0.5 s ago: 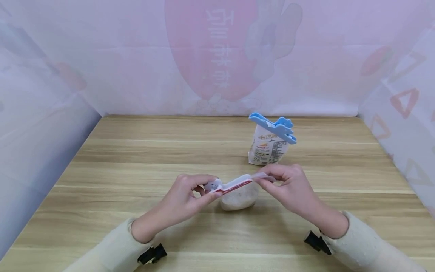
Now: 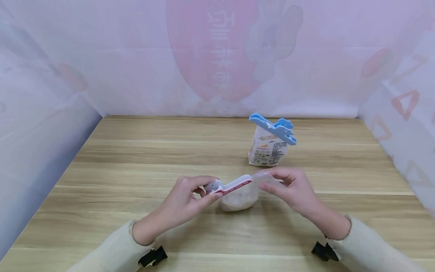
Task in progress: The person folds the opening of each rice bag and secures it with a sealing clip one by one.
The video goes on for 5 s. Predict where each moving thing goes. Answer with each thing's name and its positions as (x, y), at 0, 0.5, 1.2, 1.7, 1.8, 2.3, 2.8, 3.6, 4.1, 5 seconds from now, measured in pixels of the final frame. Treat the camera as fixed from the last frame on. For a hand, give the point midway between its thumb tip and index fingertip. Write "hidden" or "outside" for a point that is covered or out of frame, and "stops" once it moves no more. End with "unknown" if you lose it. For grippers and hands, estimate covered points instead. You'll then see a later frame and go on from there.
red and white sealing clip: (223, 189) (224, 189) (224, 187) (224, 186) (224, 186) (230, 185) (236, 184) (241, 181) (241, 181) (242, 186)
left hand: (217, 191) (217, 191) (218, 189) (218, 189) (218, 189) (223, 188) (229, 187) (233, 184) (233, 185) (219, 200)
right hand: (252, 180) (251, 179) (250, 180) (250, 178) (250, 178) (248, 180) (247, 182) (246, 181) (245, 183) (245, 200)

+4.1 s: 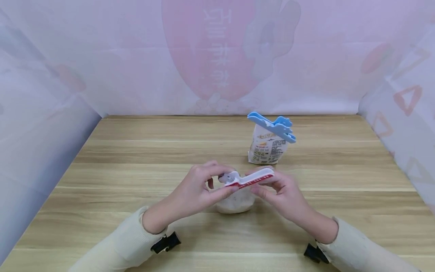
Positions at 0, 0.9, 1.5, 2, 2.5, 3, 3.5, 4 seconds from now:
red and white sealing clip: (240, 181) (241, 185) (240, 181) (232, 173) (224, 165) (218, 157) (215, 151) (209, 144)
clear bag of rice: (237, 199) (237, 200) (236, 198) (229, 191) (223, 184) (217, 177) (214, 170) (209, 162)
left hand: (232, 184) (218, 200) (220, 200) (213, 194) (206, 185) (201, 178) (197, 171) (193, 164)
right hand: (244, 182) (244, 199) (241, 199) (233, 192) (227, 183) (222, 175) (218, 168) (214, 161)

